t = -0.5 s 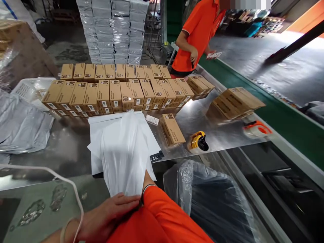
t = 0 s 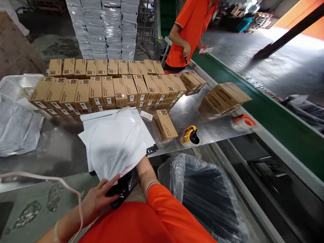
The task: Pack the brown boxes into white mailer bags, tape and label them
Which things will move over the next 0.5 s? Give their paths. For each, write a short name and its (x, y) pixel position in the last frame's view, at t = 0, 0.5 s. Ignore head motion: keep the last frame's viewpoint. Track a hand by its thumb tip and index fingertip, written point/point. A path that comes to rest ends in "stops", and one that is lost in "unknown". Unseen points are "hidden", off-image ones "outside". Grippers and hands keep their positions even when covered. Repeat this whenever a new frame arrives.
white plastic mailer bag: (115, 147) (123, 145)
left hand: (108, 197)/(117, 195) (110, 182)/(120, 176)

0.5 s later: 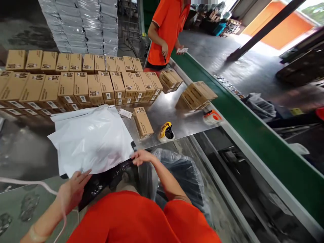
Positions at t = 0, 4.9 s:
left hand: (79, 182)/(91, 175) (108, 150)/(111, 148)
right hand: (129, 148)/(132, 146) (115, 157)/(112, 152)

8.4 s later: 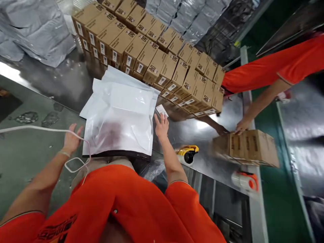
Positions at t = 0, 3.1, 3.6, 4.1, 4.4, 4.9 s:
white plastic mailer bag: (122, 118) (119, 107) (120, 110) (119, 109) (121, 110) (116, 112)
left hand: (81, 137)/(82, 131) (79, 93)/(76, 97) (95, 91)/(90, 96) (97, 83)/(91, 81) (102, 83)/(99, 83) unknown
right hand: (156, 123)/(153, 116) (156, 130)/(152, 137) (155, 121)/(152, 129) (158, 109)/(159, 114) (155, 110)/(155, 111) (128, 108)/(131, 103)

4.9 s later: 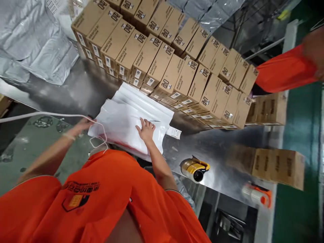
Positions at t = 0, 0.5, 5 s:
right hand: (136, 126)/(140, 119) (136, 126)/(140, 119) (157, 129)/(155, 134)

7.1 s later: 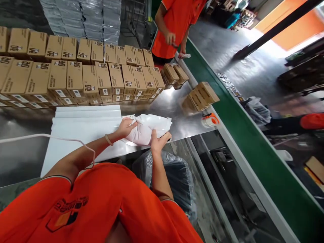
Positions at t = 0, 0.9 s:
white plastic mailer bag: (146, 130) (136, 130)
left hand: (138, 125)/(132, 130) (147, 136)/(140, 134)
right hand: (155, 132)/(161, 129) (149, 125)/(150, 135)

